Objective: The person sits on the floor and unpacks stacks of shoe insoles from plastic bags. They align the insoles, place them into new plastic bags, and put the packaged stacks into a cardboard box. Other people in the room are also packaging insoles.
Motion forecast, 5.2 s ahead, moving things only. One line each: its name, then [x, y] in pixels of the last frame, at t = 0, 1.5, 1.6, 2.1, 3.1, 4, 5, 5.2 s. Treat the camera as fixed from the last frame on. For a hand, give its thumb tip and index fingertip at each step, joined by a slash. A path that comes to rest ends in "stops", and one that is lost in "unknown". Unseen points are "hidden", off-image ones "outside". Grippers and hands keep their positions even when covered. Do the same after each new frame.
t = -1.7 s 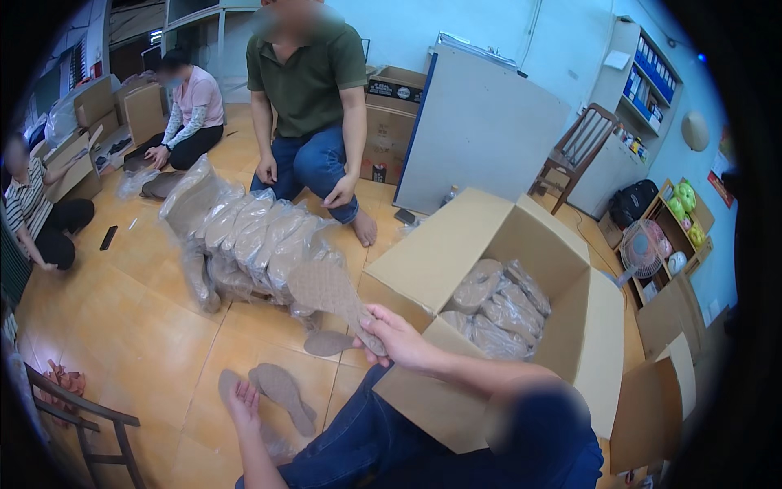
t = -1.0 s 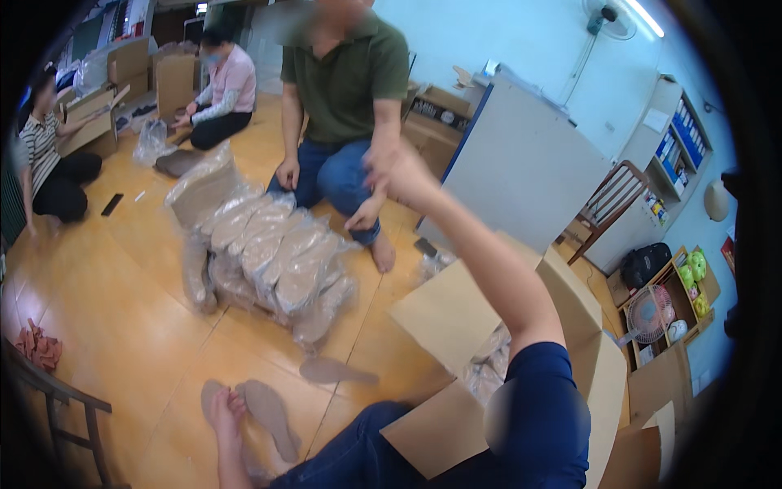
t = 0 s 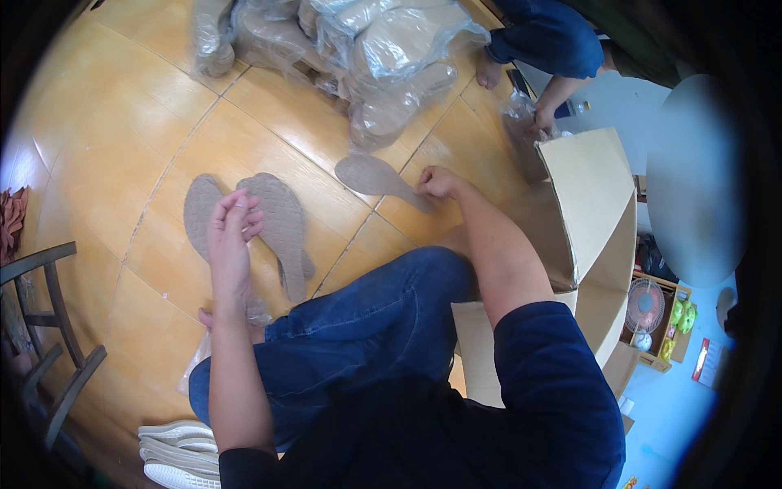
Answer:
tan insole: [381, 180] [360, 196] [348, 204] [352, 130] [340, 217] stops
white chalk stick: hidden hidden hidden hidden hidden [386, 155] [349, 198] [343, 214]
left hand: [239, 198]/[246, 192] [247, 198]/[253, 193] [247, 199]/[253, 194] [242, 194]/[249, 185] [316, 226]/[301, 208] [302, 216]/[293, 201] [335, 281]/[349, 255] [335, 284]/[349, 256]
right hand: [414, 191]/[421, 184] [357, 205]/[385, 186] [351, 218]/[367, 210] [372, 147]/[378, 134] [412, 173]/[414, 177] [394, 150]/[409, 146] [357, 202]/[357, 193] [351, 218]/[354, 209]

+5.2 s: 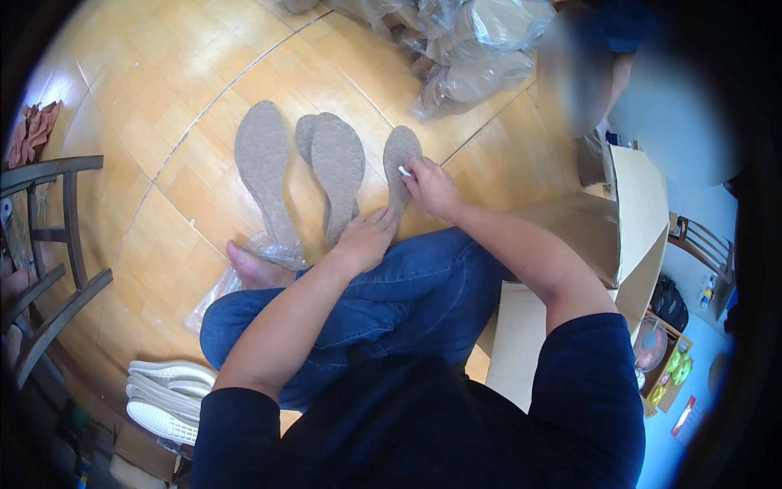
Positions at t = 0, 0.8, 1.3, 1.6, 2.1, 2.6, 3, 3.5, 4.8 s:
white chalk stick: [404, 171] [459, 149] stops
stack of tan insoles: [265, 171] [265, 171] [265, 171] [265, 171] [265, 171] [265, 171] [265, 171] [267, 156] [392, 370]
left hand: [376, 243]/[395, 218] [399, 239]/[402, 208] [400, 225]/[398, 205] [387, 179]/[385, 170] [282, 109]/[282, 99] [274, 106]/[276, 96] [211, 102]/[214, 95] [275, 158]/[243, 167] [289, 370]/[322, 255]
right hand: [406, 179]/[410, 172] [455, 145]/[457, 153] [392, 174]/[424, 173] [398, 157]/[416, 154] unknown

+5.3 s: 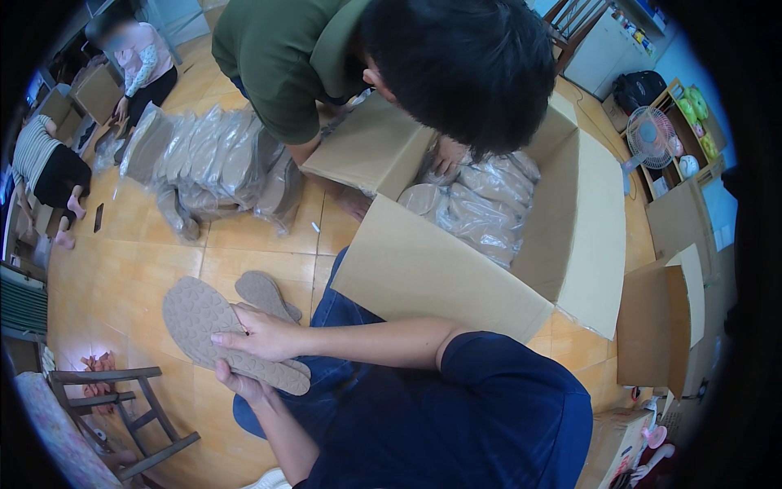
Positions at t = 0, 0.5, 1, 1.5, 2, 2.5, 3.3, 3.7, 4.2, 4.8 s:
stack of tan insoles: [226, 335] [227, 326] [230, 324] [232, 334] [231, 335] [231, 334] [239, 321] [229, 326] [227, 326] [218, 333]
left hand: [215, 364]/[215, 323] [222, 364]/[219, 325] [223, 359]/[221, 324] [234, 354]/[228, 326] [235, 355]/[233, 320] [228, 350]/[229, 319] [244, 341]/[235, 312] [232, 350]/[231, 312] [229, 342]/[230, 311] [211, 344]/[214, 311]
right hand: [217, 340]/[215, 316] [217, 326]/[215, 306] [226, 313]/[219, 304] [254, 270]/[242, 273] [262, 253]/[234, 265] [266, 249]/[243, 260] [249, 301]/[243, 295] [272, 250]/[262, 267] [289, 248]/[260, 263] [283, 263]/[256, 282]

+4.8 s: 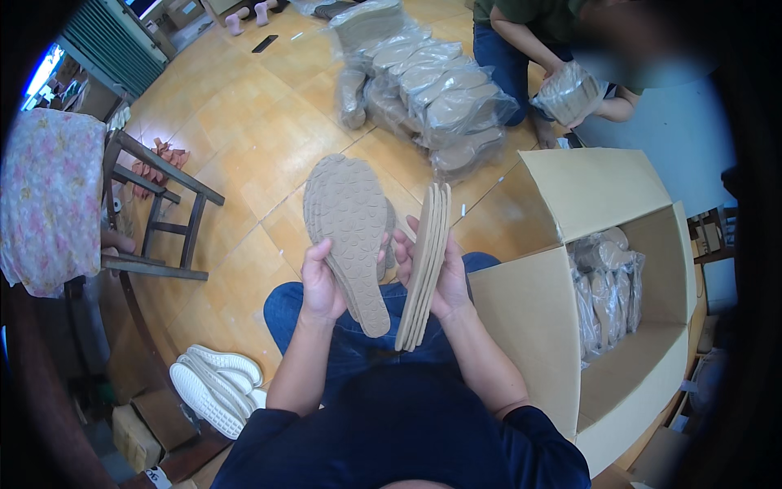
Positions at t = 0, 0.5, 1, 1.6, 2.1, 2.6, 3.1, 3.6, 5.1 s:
stack of tan insoles: [349, 237] [342, 237] [338, 225] [424, 263] [359, 245] [322, 198] [325, 212] [332, 218] [376, 223]
tan insole: hidden hidden hidden [340, 233] [348, 241] [318, 194] [325, 150] [594, 85] hidden
left hand: [332, 241]/[355, 213] [320, 230]/[351, 212] [305, 227]/[343, 209] [301, 227]/[345, 210] [331, 231]/[352, 217] [305, 200]/[309, 189] [300, 192]/[317, 192] [307, 200]/[325, 200] [364, 215]/[373, 206]
right hand: [449, 228]/[408, 220] [452, 230]/[412, 219] [456, 234]/[411, 222] [452, 231]/[422, 225] [368, 233]/[377, 207] [323, 246]/[331, 228] [350, 203]/[352, 187] [579, 178]/[579, 147] [429, 223]/[449, 182]

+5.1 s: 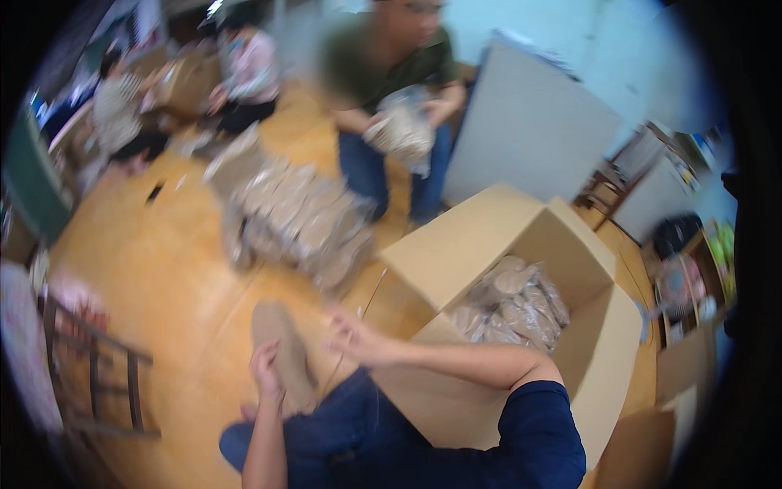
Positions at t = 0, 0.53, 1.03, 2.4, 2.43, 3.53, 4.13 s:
stack of tan insoles: [285, 355] [350, 344] [356, 333] [265, 386] [263, 389] [204, 349] [194, 345]
small stack of tan insoles: [293, 355] [293, 355] [298, 351] [226, 373] [226, 373] hidden hidden
left hand: [272, 351]/[277, 341] [314, 341]/[292, 329] [306, 347]/[285, 361] [229, 429]/[238, 381] [228, 425]/[238, 380] [179, 404]/[175, 327] [182, 401]/[188, 330]
right hand: [321, 343]/[327, 302] [338, 317]/[339, 316] [343, 304]/[345, 307] [293, 420]/[258, 378] [296, 428]/[257, 387] [333, 321]/[288, 310] [239, 418]/[248, 317]

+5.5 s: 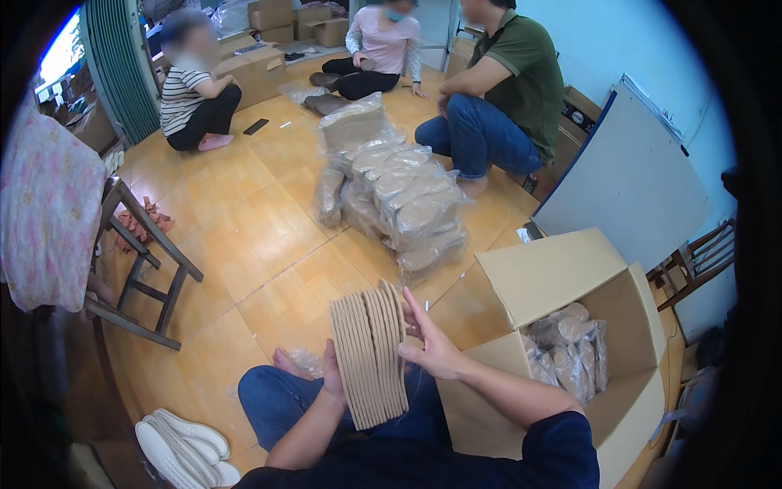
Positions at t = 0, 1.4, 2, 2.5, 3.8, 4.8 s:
stack of tan insoles: [369, 355] [401, 369] [388, 322] [405, 325] [421, 345] [429, 318]
clear plastic bag: [305, 363] [305, 363] [305, 363] [305, 363] [305, 363] [283, 287]
left hand: [325, 337]/[372, 326] [356, 347]/[404, 341] [387, 359]/[363, 294] [399, 358]/[369, 299] [440, 374]/[457, 358] [275, 291]/[276, 274]
right hand: [392, 350]/[406, 290] [410, 344]/[400, 303] [402, 367]/[433, 270] [402, 362]/[434, 275] [441, 300]/[407, 325] [436, 291]/[416, 298]

